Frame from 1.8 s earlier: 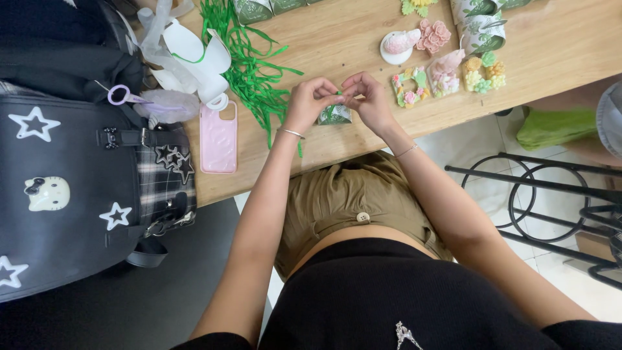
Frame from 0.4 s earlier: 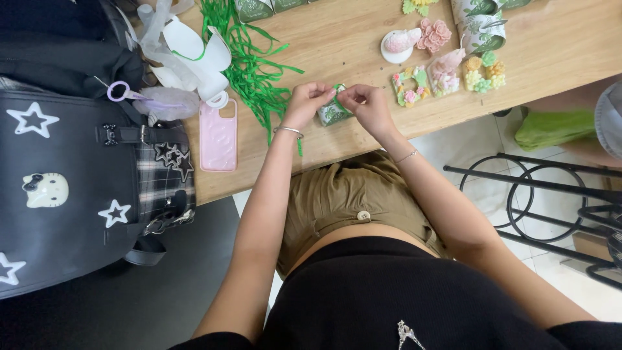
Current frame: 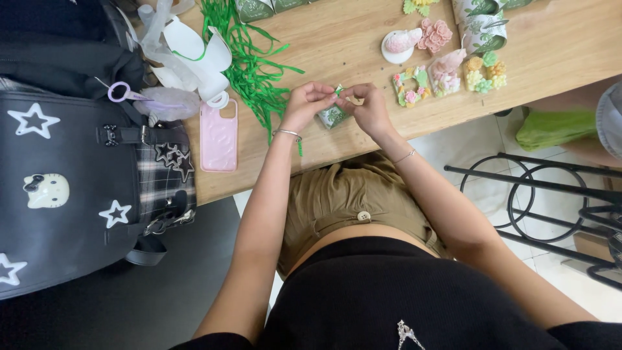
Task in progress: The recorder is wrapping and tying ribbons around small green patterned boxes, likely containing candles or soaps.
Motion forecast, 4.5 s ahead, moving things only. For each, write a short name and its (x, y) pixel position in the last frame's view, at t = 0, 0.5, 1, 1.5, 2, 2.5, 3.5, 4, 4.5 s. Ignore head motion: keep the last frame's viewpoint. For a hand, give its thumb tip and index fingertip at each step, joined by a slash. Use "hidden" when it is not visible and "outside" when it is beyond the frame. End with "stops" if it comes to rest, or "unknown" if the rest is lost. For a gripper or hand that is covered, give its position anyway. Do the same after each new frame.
small green patterned box: (333, 111) (336, 109) (335, 108) (335, 108) (330, 92) (283, 37) (260, 36) stops
green ribbon: (338, 92) (338, 96) (335, 100) (337, 100) (327, 81) (281, 29) (256, 24) stops
pile of green ribbons: (249, 66) (249, 66) (249, 66) (249, 66) (239, 54) (255, 78) (240, 73) (240, 79) (240, 79)
left hand: (333, 97)/(330, 90) (333, 101)/(326, 93) (318, 102)/(305, 94) (317, 105)/(306, 102) (291, 59)/(290, 40) (265, 81)/(255, 57) (293, 114)/(292, 98) (353, 112)/(353, 110) (385, 107)/(384, 106)
right hand: (337, 103)/(340, 97) (344, 101)/(345, 96) (360, 101)/(357, 100) (357, 101)/(359, 98) (338, 86)/(332, 77) (287, 26)/(285, 18) (311, 43)/(306, 21) (499, 38)/(501, 26) (493, 33)/(493, 25)

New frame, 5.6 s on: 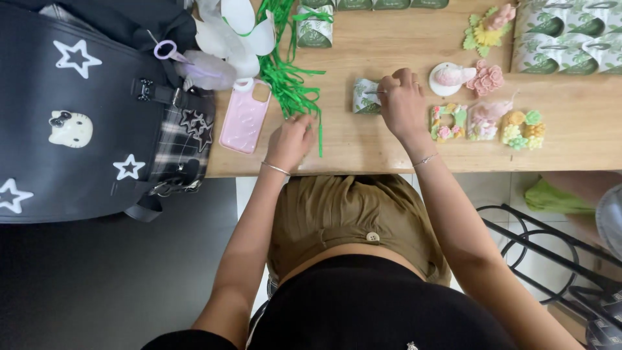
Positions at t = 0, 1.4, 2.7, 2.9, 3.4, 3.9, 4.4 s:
small green patterned box: (367, 96) (353, 104) (364, 124) stops
green ribbon: hidden (361, 120) (377, 138) (377, 136) (369, 113) (370, 109) (377, 115)
left hand: (311, 131)/(312, 124) (332, 128)/(328, 120) (365, 118)/(367, 114) (363, 114)/(359, 111) (330, 63)/(332, 73) (371, 89)/(372, 75) (390, 105)/(393, 99)
right hand: (383, 95)/(383, 88) (404, 90)/(399, 94) (370, 123)/(370, 122) (372, 121)/(370, 120) (411, 123)/(406, 118) (404, 107)/(395, 96) (389, 104)/(388, 102)

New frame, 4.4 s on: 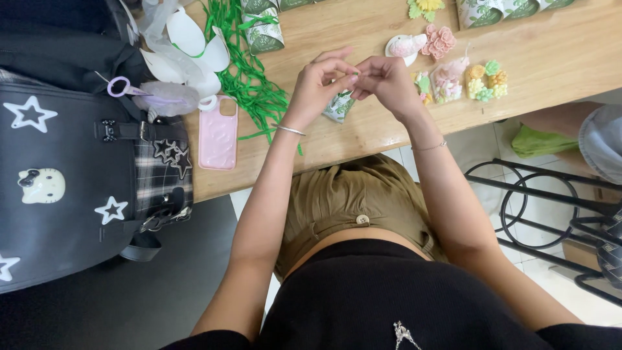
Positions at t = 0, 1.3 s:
left hand: (354, 78)/(356, 72) (340, 78)/(329, 67)

